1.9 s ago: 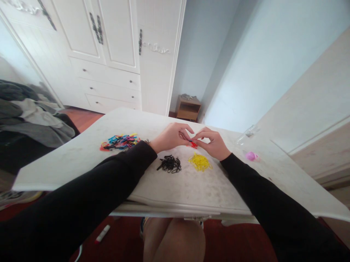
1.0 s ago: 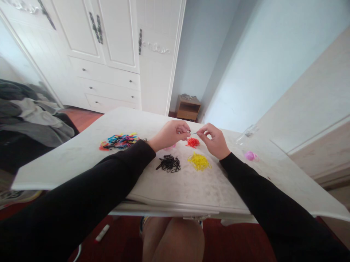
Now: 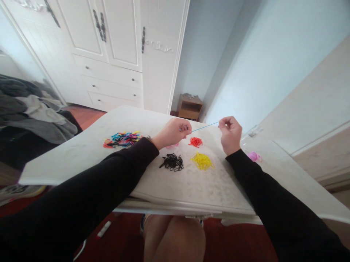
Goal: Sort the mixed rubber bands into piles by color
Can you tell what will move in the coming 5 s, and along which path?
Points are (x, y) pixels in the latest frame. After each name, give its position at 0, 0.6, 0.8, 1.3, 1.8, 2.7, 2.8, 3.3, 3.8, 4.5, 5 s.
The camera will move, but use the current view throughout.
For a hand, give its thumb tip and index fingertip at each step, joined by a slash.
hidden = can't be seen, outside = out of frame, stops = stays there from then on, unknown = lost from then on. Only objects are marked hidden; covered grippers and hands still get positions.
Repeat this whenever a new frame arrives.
blue rubber band: (205, 127) (176, 120) (175, 127) hidden hidden hidden hidden hidden hidden hidden hidden
black rubber band: hidden hidden hidden (192, 134) (194, 136) (196, 132) (197, 131) (203, 128) (183, 163) hidden hidden
left hand: (190, 133)/(190, 135) (174, 122)/(174, 125) (173, 126)/(174, 129) (192, 137)/(197, 126) (193, 138)/(196, 133) (190, 132)/(191, 136) (188, 130)/(189, 134) (189, 128)/(189, 131) (186, 126)/(187, 128) (184, 126)/(184, 129) (160, 115)/(159, 118)
right hand: (217, 123)/(218, 126) (212, 124)/(210, 124) (210, 125)/(208, 125) (199, 135)/(196, 133) (197, 138)/(194, 138) (200, 133)/(201, 135) (204, 129)/(206, 131) (204, 128)/(207, 130) (184, 162)/(184, 165) (194, 141)/(192, 143) (200, 138)/(200, 134)

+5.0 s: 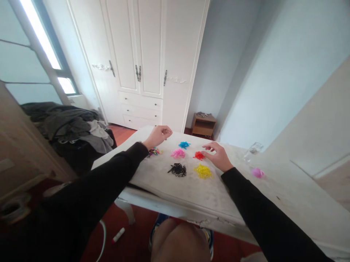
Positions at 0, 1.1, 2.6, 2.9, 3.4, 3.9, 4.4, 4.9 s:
left hand: (172, 134)/(171, 136) (144, 146)/(142, 147) (151, 143)/(150, 142) (172, 144)/(170, 142) (201, 150)/(205, 145) (200, 152)/(200, 150) (197, 147)/(202, 150) (201, 149)/(202, 151)
right hand: (202, 152)/(203, 149) (204, 152)/(203, 152) (204, 154)/(204, 155) (203, 153)/(203, 154) (201, 152)/(200, 148) (201, 151)/(202, 150) (207, 144)/(210, 144) (205, 146)/(208, 145)

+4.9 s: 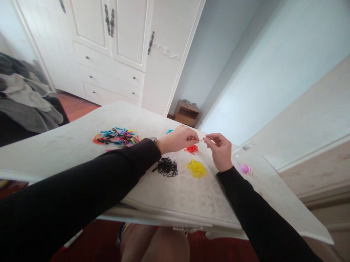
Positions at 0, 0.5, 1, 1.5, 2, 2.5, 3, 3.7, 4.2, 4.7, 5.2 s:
red rubber band: (201, 140) (200, 139) (203, 136) (200, 138) (206, 135) (205, 135) (202, 138) (201, 140) (200, 142) hidden hidden
yellow rubber band: hidden hidden hidden hidden hidden (191, 135) (192, 134) (192, 131) (195, 133) (199, 140) (199, 140)
left hand: (197, 141)/(198, 144) (196, 139)/(196, 143) (193, 136)/(194, 141) (194, 137)/(193, 142) (193, 136)/(193, 141) (196, 138)/(197, 135) (196, 137)/(196, 140) (190, 132)/(196, 133) (195, 134)/(194, 133) (196, 140)/(197, 142) (194, 142)/(195, 142)
right hand: (204, 138)/(206, 138) (201, 139)/(202, 140) (213, 134)/(214, 135) (203, 139)/(203, 138) (218, 133)/(219, 135) (212, 136)/(211, 138) (209, 137)/(208, 140) (204, 140)/(204, 141) (200, 143)/(199, 142) (199, 142)/(200, 141) (201, 141)/(202, 142)

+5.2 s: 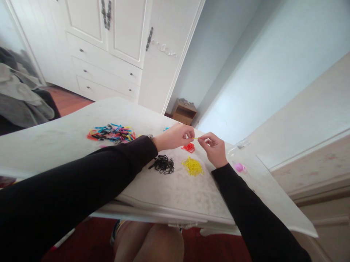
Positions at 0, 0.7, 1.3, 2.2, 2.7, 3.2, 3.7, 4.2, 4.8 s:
yellow rubber band: (196, 138) (206, 133) (200, 135) (201, 132) (201, 133) (200, 136) stops
right hand: (198, 139)/(199, 141) (216, 132)/(218, 134) (204, 136)/(205, 139) (208, 134)/(209, 136) (207, 135)/(207, 137) (204, 137)/(204, 138) (203, 138)/(204, 136) (204, 137)/(204, 139) (203, 136)/(205, 140)

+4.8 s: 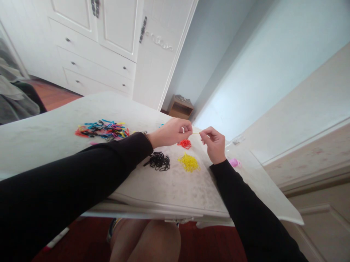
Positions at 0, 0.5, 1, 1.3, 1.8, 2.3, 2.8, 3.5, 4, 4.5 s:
yellow rubber band: (196, 132) (196, 132) (196, 133) (196, 132) (196, 132) (196, 132) (196, 131) (197, 130) (201, 130) (192, 155)
right hand: (200, 132)/(201, 137) (201, 132)/(202, 136) (199, 132)/(201, 136) (199, 132)/(201, 135) (200, 131)/(200, 135) (200, 131)/(200, 134) (201, 130)/(201, 133) (202, 130)/(202, 133) (204, 129)/(204, 132) (191, 152)/(193, 154)

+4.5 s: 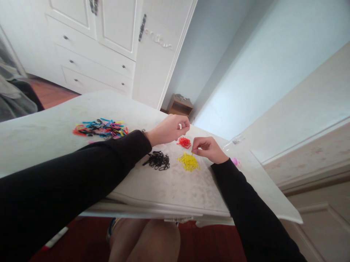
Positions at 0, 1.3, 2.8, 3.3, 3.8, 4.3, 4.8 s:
left hand: (188, 130)/(187, 132) (184, 133)/(184, 136) (110, 120)/(109, 121) (116, 119)/(113, 119) (114, 117)/(115, 119) (107, 116)/(109, 119) (106, 120)/(106, 119)
right hand: (191, 152)/(192, 153) (184, 155)/(183, 157) (189, 144)/(188, 150) (188, 145)/(187, 150) stops

